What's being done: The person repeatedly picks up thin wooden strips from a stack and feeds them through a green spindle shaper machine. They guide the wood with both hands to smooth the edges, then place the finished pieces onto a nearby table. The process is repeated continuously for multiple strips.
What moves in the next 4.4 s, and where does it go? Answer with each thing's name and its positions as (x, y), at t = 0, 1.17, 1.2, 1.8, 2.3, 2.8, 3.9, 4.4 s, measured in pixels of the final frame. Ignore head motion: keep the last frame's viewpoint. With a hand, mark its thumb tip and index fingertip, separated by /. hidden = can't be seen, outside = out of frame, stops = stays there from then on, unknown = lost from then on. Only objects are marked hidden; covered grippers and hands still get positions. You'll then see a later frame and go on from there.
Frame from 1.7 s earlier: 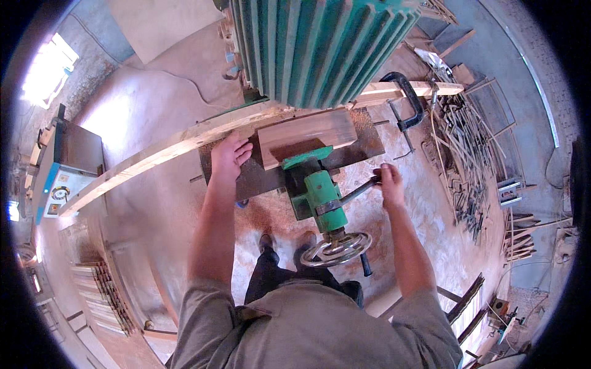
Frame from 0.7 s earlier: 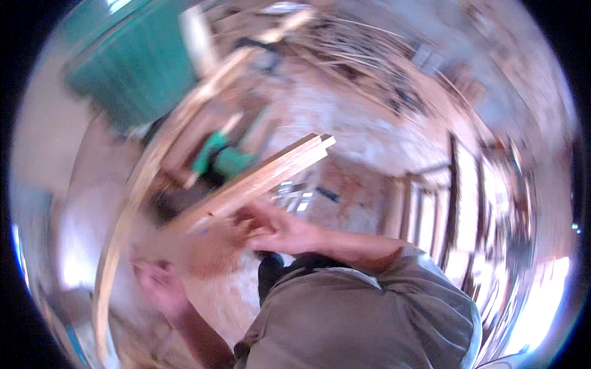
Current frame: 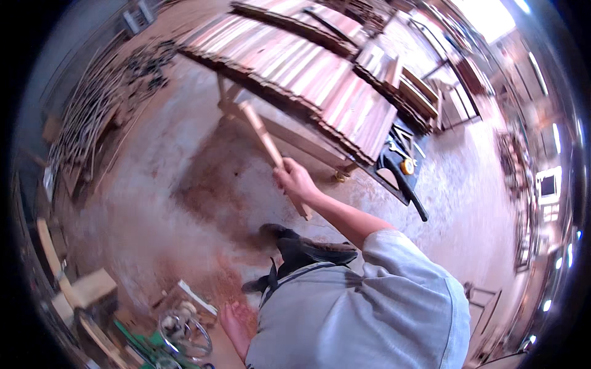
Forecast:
left hand: (227, 304)/(229, 302) (270, 346)/(267, 341) (275, 345)/(271, 343) outside outside outside outside outside
right hand: (278, 171)/(279, 170) (274, 140)/(274, 143) (267, 155)/(269, 160) (248, 274)/(253, 272) (253, 296)/(260, 289) (280, 358)/(273, 354) (148, 350)/(151, 349) (152, 329)/(157, 326)

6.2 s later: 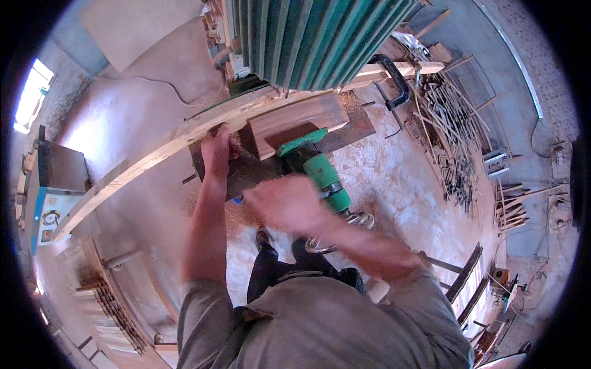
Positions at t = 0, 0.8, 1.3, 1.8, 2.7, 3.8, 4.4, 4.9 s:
wooden strip with tenon ends: (259, 113) (265, 108) (262, 107) (258, 109) (258, 108) (263, 104) (255, 110) (215, 130)
metal clamp lever: (291, 196) (291, 196) (291, 196) (291, 196) (291, 196) (291, 196) (358, 170) (362, 165)
green feed lever with white grip: hidden hidden hidden (534, 115) (498, 145) hidden hidden hidden
left hand: (225, 125)/(228, 132) (223, 127)/(222, 131) (223, 123)/(224, 131) (220, 124)/(223, 128) (220, 124)/(224, 131) (220, 125)/(221, 129) (224, 123)/(227, 128) (163, 153)/(168, 154)

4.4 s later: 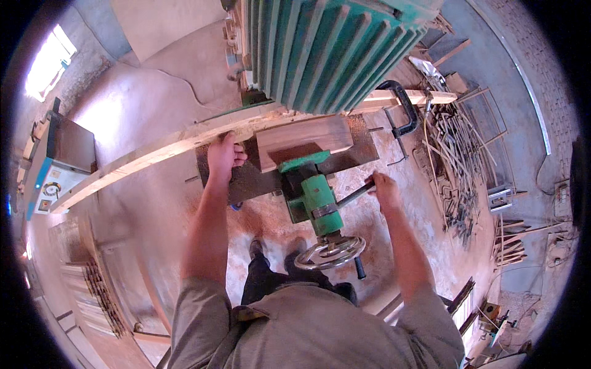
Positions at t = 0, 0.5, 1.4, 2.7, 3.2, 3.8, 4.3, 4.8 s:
wooden strip with tenon ends: (263, 124) (223, 138) (385, 283) hidden hidden hidden hidden hidden
wooden strip with tenon ends: hidden hidden hidden hidden hidden (83, 297) (84, 299) (130, 259)
left hand: (231, 133)/(234, 137) (170, 152)/(175, 154) (301, 282)/(306, 273) (278, 281)/(281, 287) (213, 314)/(212, 309) (97, 290)/(102, 291) (100, 296)/(103, 295) (193, 304)/(193, 293)
right hand: (381, 168)/(375, 177) (404, 238)/(398, 238) (365, 309)/(369, 292) (400, 368)/(398, 367) (366, 314)/(364, 314) (313, 305)/(315, 307) (301, 298)/(301, 300) (182, 304)/(181, 290)

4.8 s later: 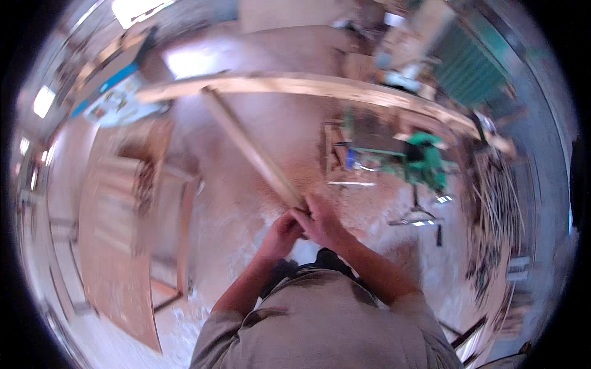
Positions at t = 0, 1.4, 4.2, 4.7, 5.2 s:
wooden strip with tenon ends: (256, 152) (384, 109) (392, 111) stops
green feed lever with white grip: hidden hidden hidden (547, 175) (533, 187)
left hand: (298, 223)/(303, 214) (336, 101)/(334, 107) (367, 107)/(364, 113) stops
right hand: (297, 215)/(303, 200) (451, 217)/(444, 219) unknown

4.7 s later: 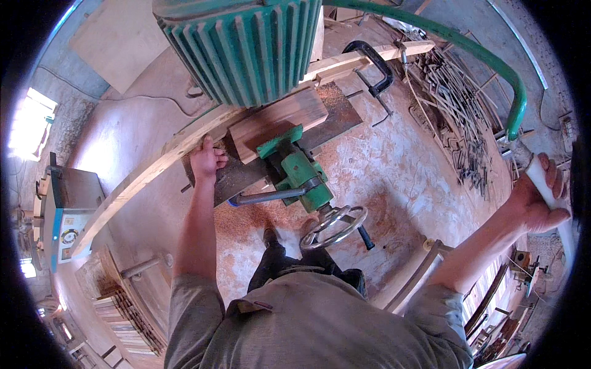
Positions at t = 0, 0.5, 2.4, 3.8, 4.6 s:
wooden strip with tenon ends: (242, 114) (244, 115) (245, 116) (422, 277) (425, 344)
metal clamp lever: (266, 196) (266, 196) (343, 164) hidden hidden
green feed lever with white grip: (518, 97) (496, 122) hidden hidden hidden
left hand: (209, 138)/(213, 142) (209, 138)/(213, 144) (212, 139)/(217, 144) (339, 273)/(341, 263) (311, 271)/(311, 265)
right hand: (564, 219)/(558, 200) (530, 239)/(528, 215) (363, 119)/(365, 139) (395, 284)/(395, 271) (425, 343)/(421, 342)

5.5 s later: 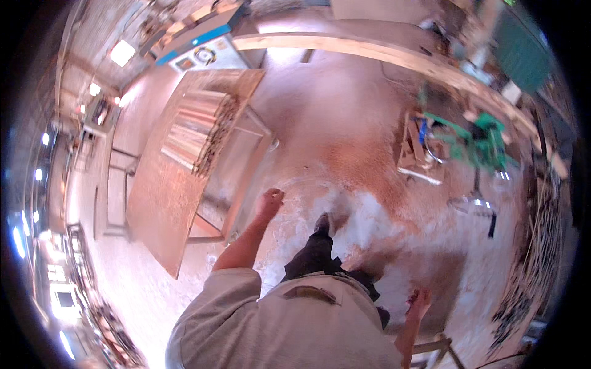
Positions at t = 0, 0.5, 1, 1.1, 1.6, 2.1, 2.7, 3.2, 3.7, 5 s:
reddish wooden strip: hidden (195, 115) (202, 114) (199, 113) (227, 93) (380, 84) (421, 82) (449, 92) (471, 101) (479, 105)
left hand: (283, 194)/(283, 195) (218, 118)/(220, 124) (222, 120)/(224, 121) (216, 121)/(218, 120) (264, 111)/(267, 108) (356, 85)/(359, 85) (372, 63)/(375, 65) (408, 71)/(411, 76) (444, 85)/(442, 94) (450, 91)/(449, 97)
right hand: (423, 289)/(420, 289) (411, 261)/(409, 264) (422, 256)/(419, 260) (422, 253)/(420, 256) (400, 170)/(401, 162) (422, 133)/(422, 130) (509, 155)/(505, 157) (516, 189)/(512, 189) (521, 197)/(514, 197) unknown

